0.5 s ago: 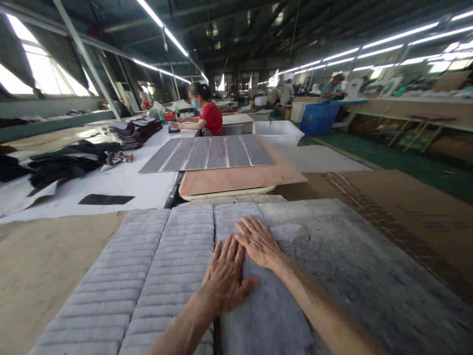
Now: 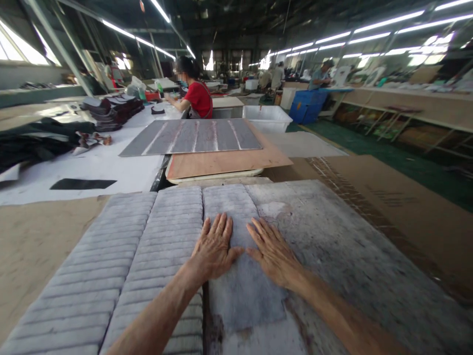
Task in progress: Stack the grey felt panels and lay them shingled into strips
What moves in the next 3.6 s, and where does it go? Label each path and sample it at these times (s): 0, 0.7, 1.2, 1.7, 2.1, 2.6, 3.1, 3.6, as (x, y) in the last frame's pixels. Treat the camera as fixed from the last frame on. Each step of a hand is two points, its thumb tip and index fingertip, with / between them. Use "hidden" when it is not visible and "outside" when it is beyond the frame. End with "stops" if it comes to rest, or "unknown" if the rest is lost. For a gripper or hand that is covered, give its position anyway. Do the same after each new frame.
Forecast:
left hand: (242, 248)/(233, 219) outside/(191, 306) outside/(212, 332) (211, 244)/(212, 240) (208, 239)/(210, 241) (207, 239)/(210, 240) (208, 239)/(209, 232) (186, 267)/(184, 241)
right hand: (249, 246)/(248, 224) (235, 279)/(235, 246) (244, 249)/(243, 236) (246, 246)/(250, 234) (257, 235)/(253, 233) (256, 233)/(252, 230) (257, 234)/(253, 229) (249, 266)/(253, 239)

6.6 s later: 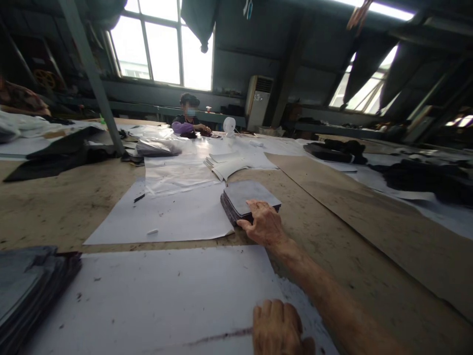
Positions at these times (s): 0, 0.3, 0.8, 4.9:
bunch of grey felt panels with maroon backs: (250, 197) (249, 197) (249, 198) outside
left hand: (308, 335)/(296, 329) (303, 337)/(298, 328) (306, 344)/(303, 328) (289, 295)/(339, 314)
right hand: (240, 220)/(246, 203) (244, 213)/(246, 209) (244, 215)/(246, 212) outside

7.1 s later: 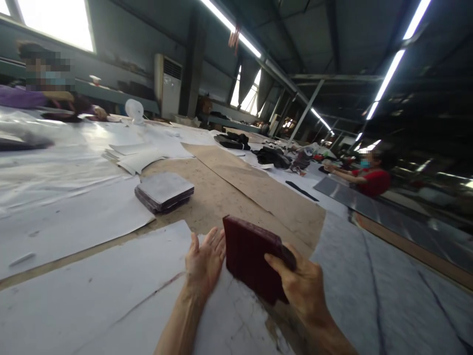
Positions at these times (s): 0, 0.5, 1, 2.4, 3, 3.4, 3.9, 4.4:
bunch of grey felt panels with maroon backs: (255, 258) (261, 255) (225, 262) (245, 273) (243, 345) outside outside outside
left hand: (196, 232)/(217, 226) (232, 250)/(233, 242) (200, 234)/(223, 239) (236, 253)/(233, 254) (219, 301)/(213, 292) (205, 332)/(201, 311) (206, 324)/(205, 305) (208, 341)/(202, 298)
right hand: (270, 254)/(269, 247) (274, 248)/(274, 243) (230, 289)/(219, 274) (266, 264)/(264, 258) (265, 307)/(254, 287) (250, 322)/(244, 301) (244, 315)/(240, 298) (251, 320)/(242, 312)

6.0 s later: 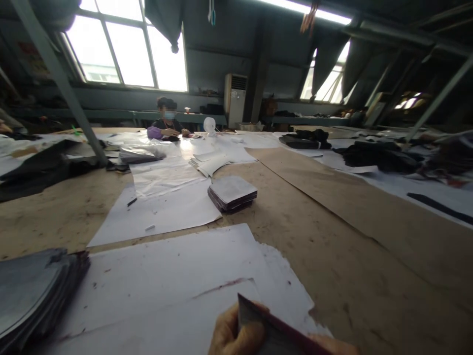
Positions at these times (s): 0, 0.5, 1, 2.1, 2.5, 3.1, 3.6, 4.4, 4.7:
bunch of grey felt panels with maroon backs: (273, 333) (270, 324) (265, 313) (217, 320) (216, 310) (220, 307) (209, 314) (203, 350) (203, 350)

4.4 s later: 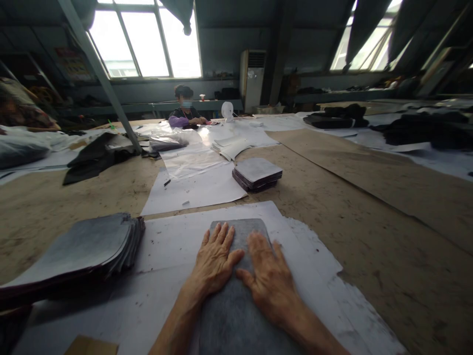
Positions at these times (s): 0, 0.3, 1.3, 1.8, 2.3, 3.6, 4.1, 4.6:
left hand: (240, 252)/(233, 230) (236, 249)/(233, 230) (229, 240)/(230, 230) (241, 258)/(231, 230) (242, 259)/(234, 231) (219, 267)/(215, 241) (220, 268)/(214, 239) (219, 268)/(214, 237)
right hand: (241, 268)/(250, 237) (260, 246)/(260, 231) outside/(226, 321) (258, 299)/(250, 283) (245, 278)/(250, 245) (255, 269)/(260, 239) (256, 267)/(259, 242) (257, 266)/(261, 237)

